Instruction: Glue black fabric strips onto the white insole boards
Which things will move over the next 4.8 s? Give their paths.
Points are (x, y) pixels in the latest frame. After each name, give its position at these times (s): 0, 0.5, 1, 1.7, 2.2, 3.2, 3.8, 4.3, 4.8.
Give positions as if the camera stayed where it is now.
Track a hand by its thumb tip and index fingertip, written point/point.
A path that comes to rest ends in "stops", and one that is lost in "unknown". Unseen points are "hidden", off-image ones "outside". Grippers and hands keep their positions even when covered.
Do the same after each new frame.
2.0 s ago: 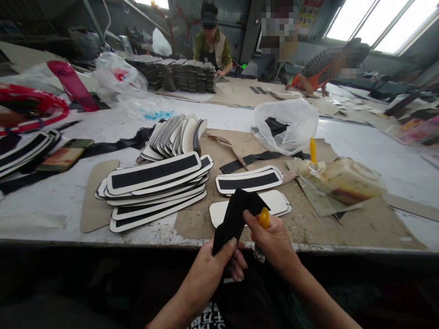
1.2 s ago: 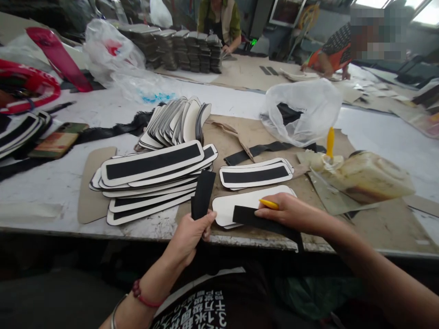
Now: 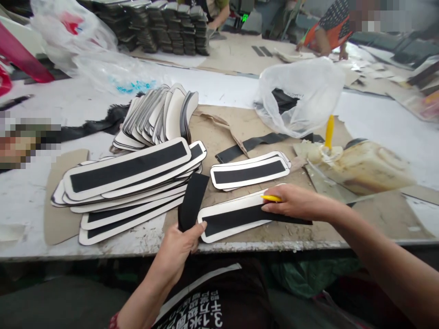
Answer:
yellow-handled glue brush: (274, 199) (278, 196) (275, 197) (308, 198) (306, 202) (315, 235) (324, 260) (331, 277) (313, 276)
black fabric strip: (252, 215) (239, 217) (236, 216) (241, 215) (246, 212) (249, 214) (243, 227) (244, 233) (243, 231)
bunch of black fabric strips: (193, 203) (193, 204) (194, 203) (194, 204) (193, 205) (164, 215) (149, 217) (150, 216) (154, 217)
white insole board: (246, 213) (246, 213) (246, 213) (250, 216) (247, 220) (245, 230) (240, 243) (242, 246) (243, 241)
left hand: (209, 220)/(196, 231) (210, 222)/(198, 239) (210, 221)/(194, 247) (212, 221)/(201, 236) (210, 225)/(199, 240) (184, 232)/(177, 242) (171, 226)/(175, 219) (170, 228)/(178, 224) (176, 226)/(177, 221)
right hand: (262, 206)/(271, 211) (270, 201)/(275, 202) (267, 202)/(272, 201) (297, 196)/(300, 204) (289, 197)/(292, 202) (293, 208)/(294, 213) (297, 238)/(309, 251) (298, 251)/(319, 274) (298, 235)/(293, 238)

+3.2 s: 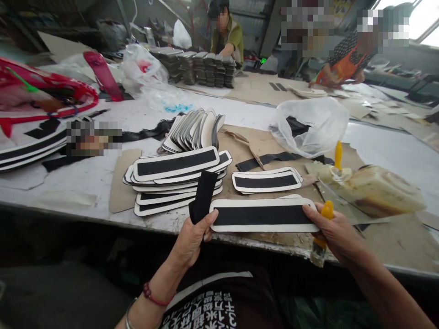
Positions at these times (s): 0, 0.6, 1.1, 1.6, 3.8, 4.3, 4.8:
yellow-handled glue brush: (323, 232) (329, 246) (334, 257) (320, 258) (360, 170) (316, 205) (298, 212)
black fabric strip: (264, 215) (258, 224) (260, 229) (258, 229) (181, 159) stops
bunch of black fabric strips: (202, 197) (190, 198) (191, 198) (192, 200) (231, 197) (228, 196) (225, 195)
white insole board: (264, 215) (260, 225) (261, 229) (260, 229) (181, 159) stops
left hand: (217, 211)/(208, 221) (206, 207)/(206, 206) (205, 208)/(208, 209) (209, 208)/(206, 208) (237, 206)/(228, 219) (236, 204)/(226, 218) (234, 205)/(224, 219)
right hand: (303, 207)/(305, 215) (307, 227)/(317, 242) (306, 235)/(325, 258) (307, 224)/(303, 230) (347, 171)/(349, 172) (320, 195)/(316, 200) (295, 203)/(296, 211)

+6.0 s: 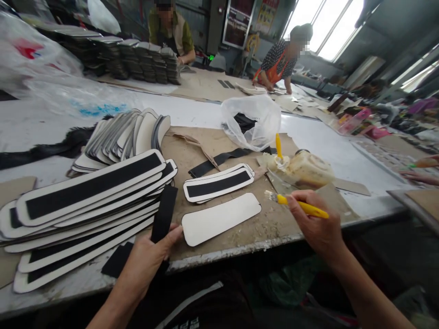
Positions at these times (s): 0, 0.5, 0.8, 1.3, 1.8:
yellow-handled glue brush: (296, 205) (226, 258) (239, 258) (272, 236) (221, 212)
black fabric strip: hidden (208, 229) (222, 233) (269, 204) (228, 227)
bunch of black fabric strips: (163, 217) (191, 259) (206, 260) (216, 267) (161, 223)
left hand: (183, 225)/(177, 237) (207, 271)/(215, 292) (214, 274)/(221, 288) (213, 291)/(217, 315) (185, 236)/(184, 239)
right hand: (293, 200)/(293, 204) (198, 240)/(211, 244) (222, 234)/(235, 255) (261, 205)/(258, 204) (209, 226)/(222, 227)

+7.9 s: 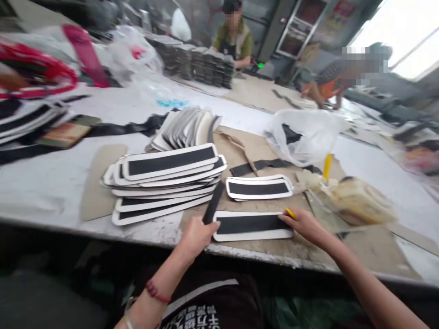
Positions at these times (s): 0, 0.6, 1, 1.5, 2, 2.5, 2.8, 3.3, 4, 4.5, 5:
yellow-handled glue brush: (292, 215) (292, 219) (290, 219) (288, 220) (297, 217) (312, 226) (318, 240) (279, 201) (278, 217) (287, 227) (299, 242)
black fabric strip: (252, 224) (252, 225) (251, 224) (252, 225) (254, 224) (258, 225) (261, 223) (216, 199) (222, 205) (225, 215) (242, 221)
bunch of black fabric strips: (213, 205) (216, 205) (217, 203) (219, 203) (219, 204) (219, 203) (196, 201) (137, 190) (141, 225) (155, 211) (180, 229)
white insole board: (252, 225) (252, 225) (252, 225) (252, 225) (252, 225) (257, 226) (262, 224) (219, 200) (223, 206) (225, 216) (243, 222)
left hand: (224, 221)/(218, 230) (225, 219)/(215, 229) (228, 218)/(214, 231) (229, 217)/(216, 232) (229, 218)/(216, 233) (229, 221)/(217, 235) (214, 223)/(201, 232) (158, 206)/(152, 213) (145, 198)/(155, 217) (183, 210)/(179, 209) (197, 215)/(195, 213)
right hand: (278, 213)/(279, 212) (282, 219)/(285, 222) (281, 219)/(284, 221) (280, 220)/(283, 221) (290, 219)/(296, 217) (290, 216)/(301, 228) (308, 212)/(312, 223) (260, 185)/(268, 196) (261, 195)/(270, 209) (267, 209)/(277, 220) (291, 216)/(293, 225)

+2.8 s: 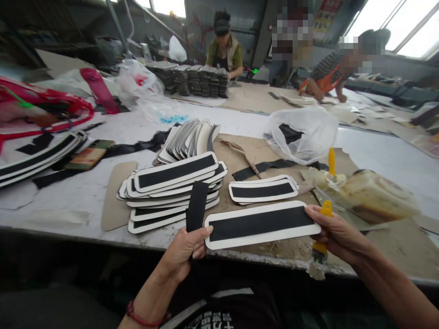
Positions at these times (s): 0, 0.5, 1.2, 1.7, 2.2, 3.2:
yellow-handled glue brush: (322, 238) (275, 201) (277, 216) (287, 226) (301, 241) (281, 212)
black fabric strip: (261, 224) (215, 204) (223, 209) (226, 219) (242, 223) (224, 203)
bunch of black fabric strips: (196, 207) (144, 201) (148, 232) (161, 219) (184, 234) (158, 219)
white insole board: (262, 225) (218, 204) (224, 210) (226, 220) (244, 224) (226, 204)
left hand: (215, 226)/(203, 237) (162, 214)/(158, 221) (150, 208)/(160, 225) (185, 216)/(182, 216) (199, 220)/(197, 219) (176, 208)/(173, 211)
right hand: (307, 209)/(315, 220) (255, 186)/(265, 197) (258, 196)/(269, 209) (266, 209)/(278, 220) (290, 214)/(295, 224) (264, 188)/(272, 200)

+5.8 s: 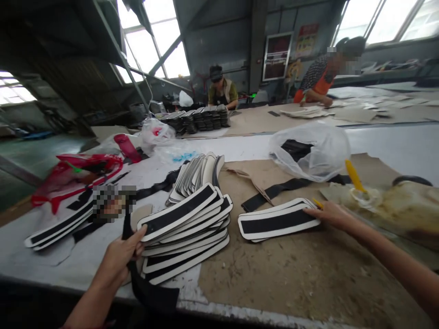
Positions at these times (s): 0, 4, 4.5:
yellow-handled glue brush: (320, 206) (263, 137) (361, 280)
bunch of black fabric strips: (129, 239) hidden (227, 258)
stack of white insole boards: (218, 170) (239, 145) (291, 264)
right hand: (304, 207)/(316, 215) (233, 136)/(241, 127) (332, 231)/(339, 236)

